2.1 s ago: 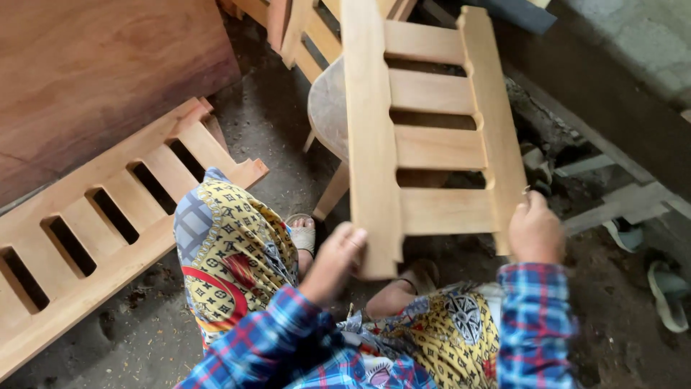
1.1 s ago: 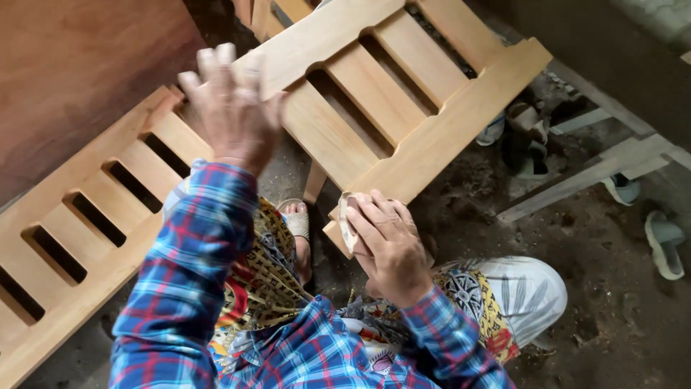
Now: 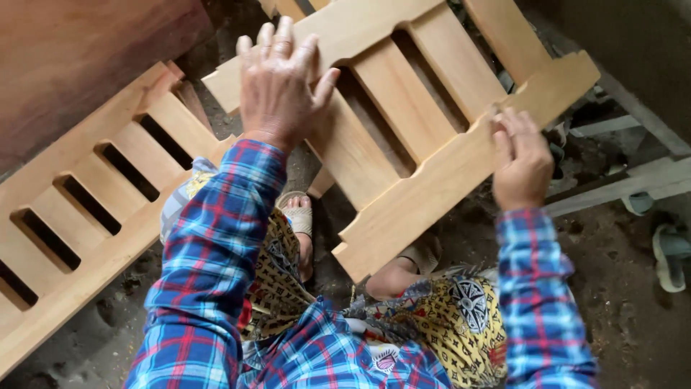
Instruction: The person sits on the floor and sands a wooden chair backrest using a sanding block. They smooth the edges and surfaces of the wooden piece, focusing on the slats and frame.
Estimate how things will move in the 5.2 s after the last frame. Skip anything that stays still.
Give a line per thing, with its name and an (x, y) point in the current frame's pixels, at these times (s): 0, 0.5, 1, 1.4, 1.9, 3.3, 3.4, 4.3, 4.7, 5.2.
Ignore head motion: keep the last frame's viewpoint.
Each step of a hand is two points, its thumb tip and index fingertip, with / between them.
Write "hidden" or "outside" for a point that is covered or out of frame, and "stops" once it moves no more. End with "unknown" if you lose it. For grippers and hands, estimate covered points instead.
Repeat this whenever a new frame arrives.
wooden chair backrest with four slats: (416, 92) (415, 97) (413, 79) (416, 84) (417, 79) (421, 73) (421, 73) (445, 83) (449, 81) (453, 76)
maroon sandpaper piece: (503, 123) (494, 137) (396, 184) (526, 111) (481, 131) (369, 190) (376, 187) (346, 178) (346, 149) (321, 91)
left hand: (337, 74)/(312, 41) (385, 259)/(402, 222) (331, 235)/(353, 179) (358, 240)/(361, 189) (372, 234)/(363, 191) (359, 230)/(337, 179) (372, 232)/(337, 181) (347, 153)/(342, 140) (369, 174)/(378, 147) (335, 108)/(346, 92)
right hand: (500, 130)/(508, 110) (479, 150)/(491, 128) (383, 208)/(375, 192) (512, 127)/(516, 111) (476, 127)/(461, 126) (349, 216)/(340, 194) (384, 251)/(359, 195) (412, 183)/(406, 153) (394, 213)/(409, 152) (402, 214)/(412, 144)

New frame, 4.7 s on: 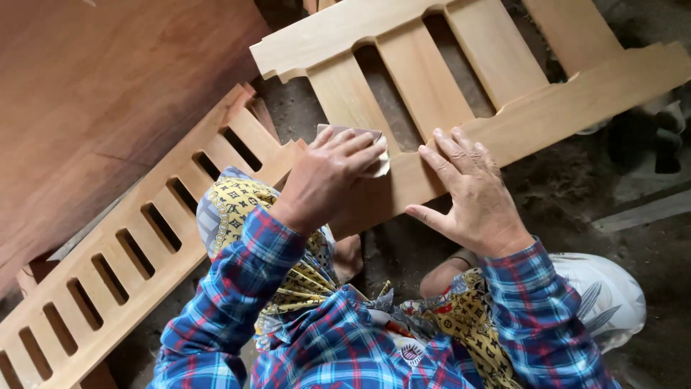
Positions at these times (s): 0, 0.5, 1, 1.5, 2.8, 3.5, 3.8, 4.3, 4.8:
wooden chair backrest with four slats: (453, 73) (462, 67) (464, 71) (463, 70) (465, 78) (477, 95) stops
maroon sandpaper piece: (356, 149) (339, 97) (340, 93) (369, 152) (370, 156) (393, 132) (424, 110) (423, 146) (417, 54)
left hand: (380, 172)/(388, 146) (354, 111)/(364, 96) (345, 102)/(359, 89) (375, 165)/(394, 144) (388, 177)/(397, 153) (394, 151)/(410, 127) (422, 124)/(452, 105) (433, 170)/(448, 148) (419, 69)/(435, 62)
right hand: (408, 211)/(422, 149) (423, 213)/(425, 141) (441, 203)/(424, 149) (439, 193)/(420, 152) (427, 187)/(419, 155) (458, 216)/(496, 131) (479, 205)/(513, 141) (471, 204)/(508, 140) (460, 216)/(499, 141)

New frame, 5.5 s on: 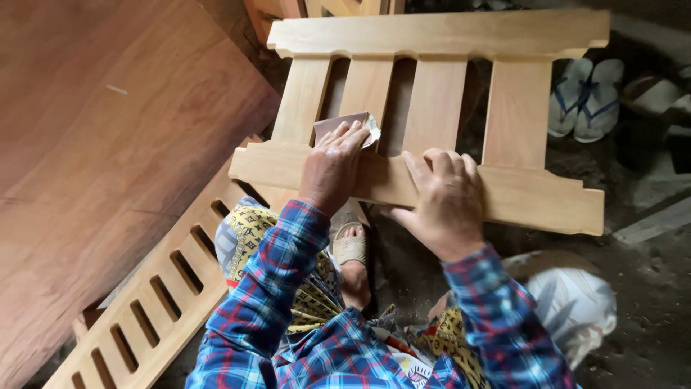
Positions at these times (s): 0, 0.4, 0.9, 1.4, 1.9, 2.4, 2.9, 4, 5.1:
wooden chair backrest with four slats: (402, 110) (411, 115) (424, 114) (418, 110) (417, 114) (418, 114) (419, 113) (414, 116) (394, 104)
maroon sandpaper piece: (348, 133) (420, 152) (446, 82) (445, 120) (436, 158) (459, 80) (445, 138) (354, 143) (386, 147)
left hand: (362, 148)/(369, 131) (413, 166)/(434, 149) (458, 92)/(470, 80) (447, 136)/(465, 119) (441, 185)/(460, 169) (478, 96)/(482, 81) (432, 152)/(462, 134) (363, 160)/(376, 149) (391, 165)/(404, 155)
right hand: (398, 216)/(408, 155) (480, 211)/(493, 162) (491, 215)/(498, 170) (486, 212)/(489, 170) (484, 212)/(485, 177) (495, 216)/(490, 178) (497, 209)/(489, 178) (489, 212)/(486, 177) (424, 207)/(443, 160)

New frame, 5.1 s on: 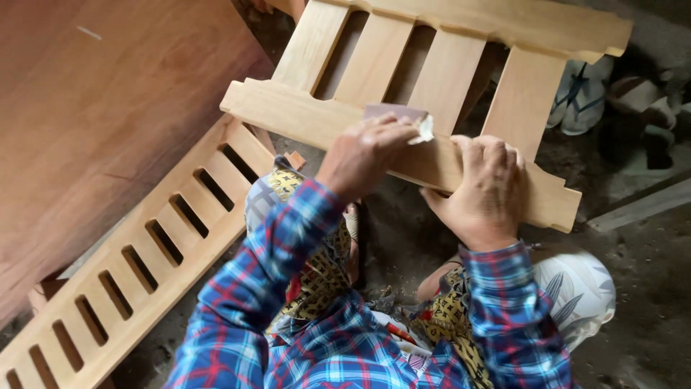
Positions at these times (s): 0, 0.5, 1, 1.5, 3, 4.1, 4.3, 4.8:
wooden chair backrest with four slats: (410, 78) (391, 89) (372, 94) (376, 93) (376, 86) (371, 85) (369, 88) (344, 81)
maroon sandpaper piece: (397, 123) (471, 154) (482, 146) (505, 88) (512, 90) (345, 151) (477, 188) (359, 142)
left hand: (401, 143)/(416, 132) (430, 160)/(436, 136) (426, 170)/(425, 152) (427, 177)/(429, 153) (422, 170)/(430, 129) (330, 96)/(323, 95) (332, 101)/(333, 86) (317, 104)/(315, 118)
right hand: (430, 188)/(456, 141) (454, 157)/(481, 136) (479, 170)/(471, 152) (505, 110)/(498, 95) (515, 114)/(507, 96) (327, 172)/(324, 157) (467, 200)/(468, 181) (347, 159)/(348, 145)

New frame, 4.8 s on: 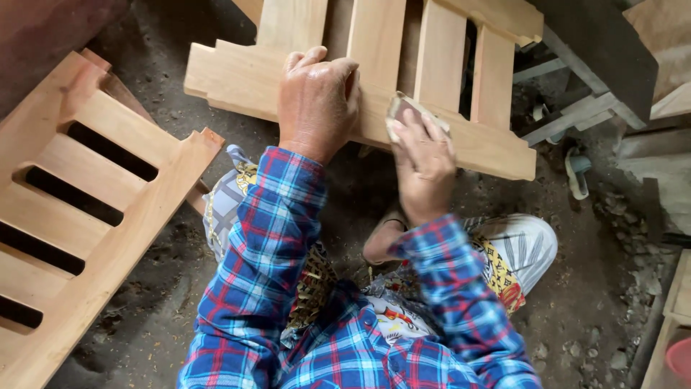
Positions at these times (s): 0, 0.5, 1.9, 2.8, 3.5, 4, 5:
wooden chair backrest with four slats: (402, 52) (416, 61) (416, 59) (412, 61) (401, 61) (412, 66) (427, 60)
maroon sandpaper piece: (412, 121) (474, 133) (487, 136) (398, 120) (429, 107) (440, 88) (264, 95)
left hand: (350, 75)/(346, 92) (379, 86)/(372, 94) (390, 83)/(373, 87) (391, 80)/(371, 81) (393, 87)/(371, 68) (446, 97)/(429, 102) (295, 118)/(280, 84)
right hand: (397, 140)/(394, 124) (466, 146)/(460, 129) (479, 143)/(475, 129) (371, 140)/(368, 124) (428, 127)/(423, 108) (463, 94)/(454, 72) (449, 168)/(455, 111)

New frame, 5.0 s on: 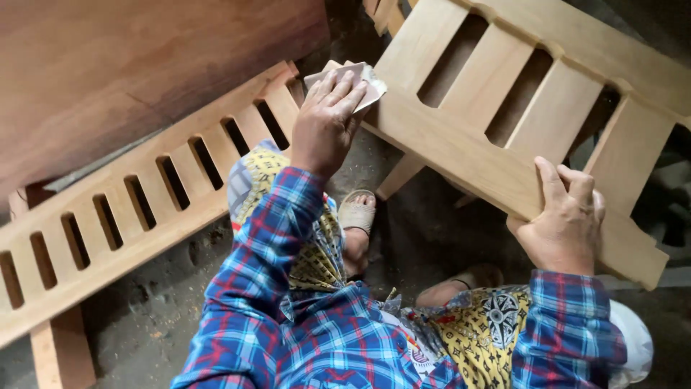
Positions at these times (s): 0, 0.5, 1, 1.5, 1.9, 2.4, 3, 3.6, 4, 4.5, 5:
wooden chair backrest with four slats: (516, 99) (519, 101) (521, 105) (520, 106) (523, 106) (522, 104) (524, 104) (534, 103) (530, 101) (526, 98) (521, 100)
maroon sandpaper piece: (348, 86) (446, 140) (499, 187) (442, 141) (350, 85) (496, 170) (518, 196) (368, 75) (488, 142) (439, 107) (595, 234)
left hand: (365, 110)/(364, 83) (441, 153)/(457, 143) (498, 219)/(512, 187) (430, 159)/(447, 136) (350, 106)/(376, 88) (483, 184)/(507, 170) (490, 208)/(519, 192) (393, 90)/(383, 80) (477, 161)/(494, 140) (433, 134)/(447, 114) (588, 271)/(623, 242)
right hand: (515, 222)/(538, 160) (520, 220)/(543, 161) (511, 210)/(546, 163) (527, 219)/(544, 165) (519, 225)/(544, 166) (519, 216)/(544, 162) (514, 209)/(548, 163) (530, 227)/(571, 175) (581, 251)/(640, 204) (591, 254)/(636, 208) (593, 248)/(636, 209)

